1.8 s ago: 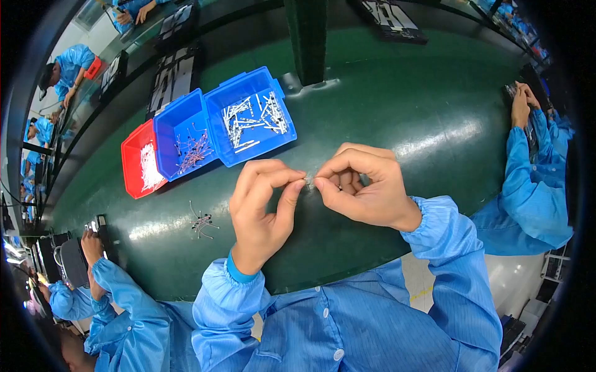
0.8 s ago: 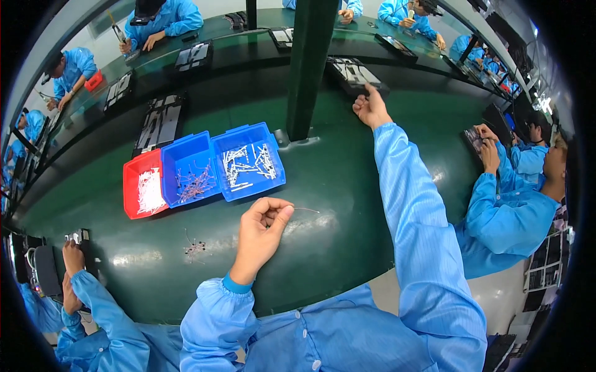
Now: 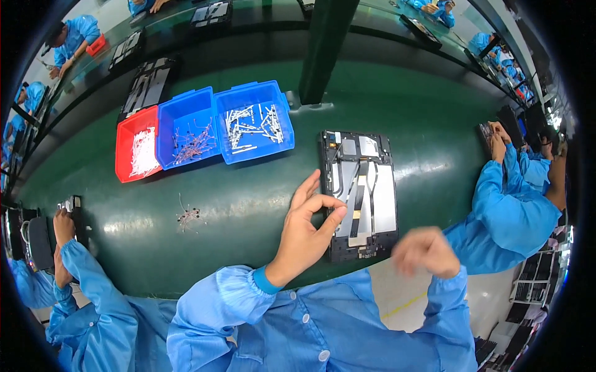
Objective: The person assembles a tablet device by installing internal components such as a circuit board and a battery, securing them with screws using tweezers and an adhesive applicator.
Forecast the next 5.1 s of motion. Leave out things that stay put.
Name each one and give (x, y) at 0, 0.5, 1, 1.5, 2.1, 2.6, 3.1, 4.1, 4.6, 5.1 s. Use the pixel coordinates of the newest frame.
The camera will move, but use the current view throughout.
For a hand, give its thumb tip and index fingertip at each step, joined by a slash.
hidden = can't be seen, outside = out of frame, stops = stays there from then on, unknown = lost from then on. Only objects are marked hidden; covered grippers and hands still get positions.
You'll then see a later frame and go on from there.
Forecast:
open black tablet assembly: (359, 195) (326, 234) (324, 243) stops
thin wire with small microphone: (352, 208) (329, 256) (277, 232) (285, 222) (279, 227) (277, 230) (274, 231) (280, 226) (276, 229) (274, 231)
left hand: (344, 214)/(342, 208) (319, 255)/(317, 249) (272, 234)/(271, 229) (275, 230)/(269, 210) (277, 225)/(275, 226) stops
right hand: (407, 252)/(393, 252) (362, 218)/(364, 202) (292, 243)/(286, 228) (300, 223)/(299, 217) (300, 229)/(301, 224) (298, 230)/(301, 225) unknown

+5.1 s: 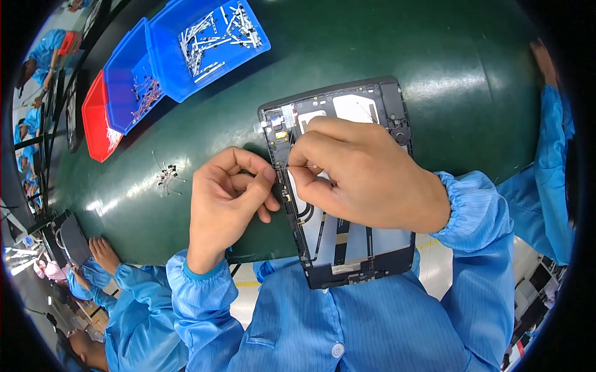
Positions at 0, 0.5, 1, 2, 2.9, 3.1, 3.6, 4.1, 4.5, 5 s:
open black tablet assembly: (342, 186) (342, 186) (342, 186) (342, 186) (342, 186) (342, 186) (364, 203) (299, 11) (295, 16) (301, 22)
thin wire with small microphone: (283, 167) (296, 158) (324, 140) (324, 140) (324, 140) (324, 140) (324, 140) hidden hidden hidden
narrow white button circuit strip: hidden hidden hidden (243, 144) (325, 99) (391, 112) (411, 144) (523, 316) (491, 199) (456, 221)
left hand: (270, 172)/(268, 172) (280, 169)/(269, 163) (285, 161)/(272, 159) (224, 136)/(234, 129) (89, 141)/(89, 139) (150, 152)/(147, 145) (361, 222)/(366, 198) (341, 102)/(331, 79) (343, 102)/(330, 72) (347, 111)/(333, 78)
right hand: (310, 175)/(310, 168) (311, 174)/(314, 165) (233, 36)/(241, 30) (261, 156)/(266, 143) (333, 105)/(334, 98) (391, 118)/(393, 114) (424, 144)/(425, 140) unknown

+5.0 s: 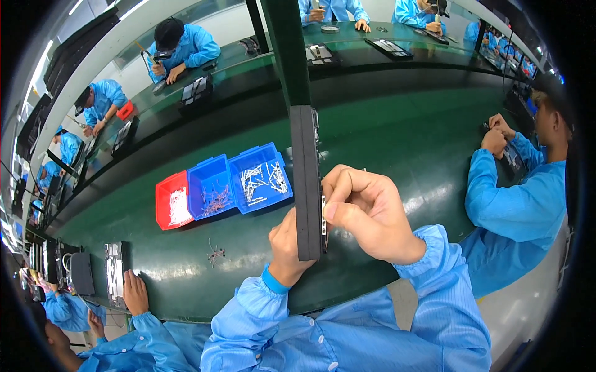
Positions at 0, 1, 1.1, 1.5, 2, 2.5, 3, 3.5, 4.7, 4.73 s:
open black tablet assembly: (307, 182) (314, 186) (316, 188) (310, 183) (313, 184) (310, 185) (396, 180) (390, 173) stops
thin wire with small microphone: hidden hidden hidden hidden hidden hidden hidden (214, 255) (229, 273) (233, 272)
left hand: (326, 223)/(318, 208) (325, 222)/(311, 194) (325, 222)/(311, 193) (323, 226)/(313, 199) (328, 226)/(308, 194) (325, 222)/(322, 217) (341, 257)/(332, 237) (211, 259)/(209, 253) (221, 263)/(220, 264) (224, 263)/(223, 264)
right hand: (328, 212)/(331, 214) (333, 207)/(335, 201) (334, 208)/(335, 198) (329, 217)/(330, 192) (328, 234)/(330, 195) (403, 187)/(398, 174) (438, 202)/(427, 206) (435, 208)/(451, 193) (243, 280)/(240, 260) (238, 282)/(234, 261)

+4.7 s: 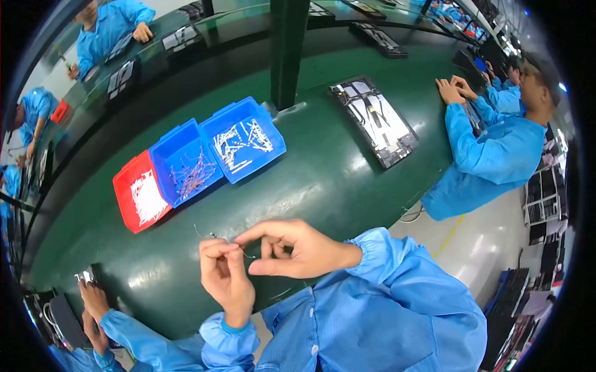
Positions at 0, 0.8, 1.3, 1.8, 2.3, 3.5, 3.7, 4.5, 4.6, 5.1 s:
open black tablet assembly: (378, 38) (378, 38) (378, 38) (378, 38) (378, 38) (366, 58) (376, 159) (339, 212) (335, 218) (335, 233)
thin wire with small microphone: (247, 254) (301, 217) (319, 216) (322, 216) (340, 194) (323, 167) (308, 168) (330, 213) (327, 216) (318, 234)
left hand: (233, 247)/(231, 248) (297, 223)/(297, 212) (315, 223)/(315, 213) (318, 222)/(318, 213) (326, 201)/(328, 194) (312, 173)/(311, 172) (300, 176)/(298, 173) (320, 221)/(317, 214) (320, 225)/(316, 218) (304, 246)/(301, 237)
right hand: (261, 263)/(247, 240) (309, 221)/(308, 216) (328, 217)/(330, 212) (331, 217)/(334, 213) (358, 195)/(362, 189) (411, 65)/(406, 69) (431, 175)/(421, 168) (327, 160)/(319, 146) (326, 171)/(319, 156) (335, 231)/(326, 203)

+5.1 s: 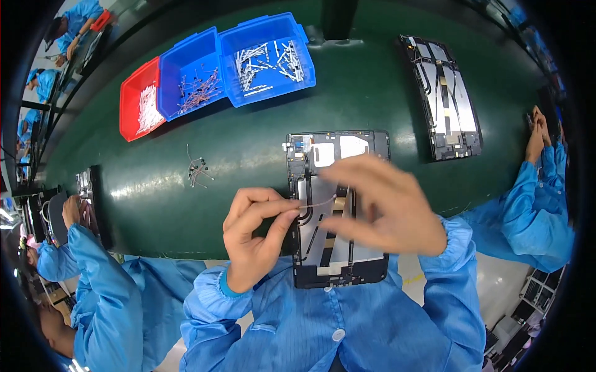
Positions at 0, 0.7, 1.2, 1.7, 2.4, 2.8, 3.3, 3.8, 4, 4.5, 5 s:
thin wire with small microphone: (318, 204) (296, 180) (293, 180) (291, 181) (292, 184) (298, 181) (305, 176) (321, 173) stops
left hand: (294, 211)/(293, 200) (285, 184)/(282, 169) (285, 181)/(282, 180) (283, 182)/(281, 181) (287, 184)/(282, 183) (285, 185)/(281, 182) (296, 179)/(286, 170) (278, 153)/(271, 150) (277, 150)/(273, 150) (260, 140)/(267, 148) (266, 148)/(277, 159)
right hand: (335, 213)/(337, 170) (311, 191)/(312, 185) (309, 193)/(307, 186) (309, 194)/(308, 188) (309, 198)/(309, 191) (316, 191)/(319, 187) (321, 175)/(327, 171) (270, 65)/(267, 63) (270, 64)/(268, 61) (292, 144)/(291, 139) (290, 151)/(282, 138)

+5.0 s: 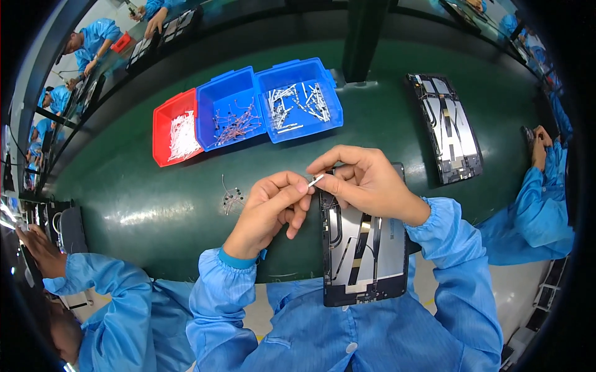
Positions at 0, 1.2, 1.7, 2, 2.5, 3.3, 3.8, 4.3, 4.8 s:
open black tablet assembly: (364, 236) (364, 236) (364, 236) (365, 235) (375, 99) (363, 102) (364, 104) (368, 106) (369, 108)
narrow white button circuit strip: (316, 180) (322, 186) (398, 165) (395, 202) (493, 148) (431, 151) (432, 157) (434, 159) (430, 162)
left hand: (301, 180)/(308, 190) (263, 161)/(268, 167) (253, 185)/(242, 170) (342, 244)/(327, 216) (393, 177)/(390, 167) (380, 154)/(379, 136) (379, 157)/(379, 140) (378, 159)/(379, 139) (383, 156)/(382, 138)
right hand: (322, 183)/(314, 172) (338, 194)/(333, 190) (400, 165)/(401, 167) (396, 207)/(399, 205) (499, 147)/(492, 147) (437, 151)/(440, 153) (439, 155)/(442, 161) (440, 156)/(446, 160) (439, 140)/(435, 126)

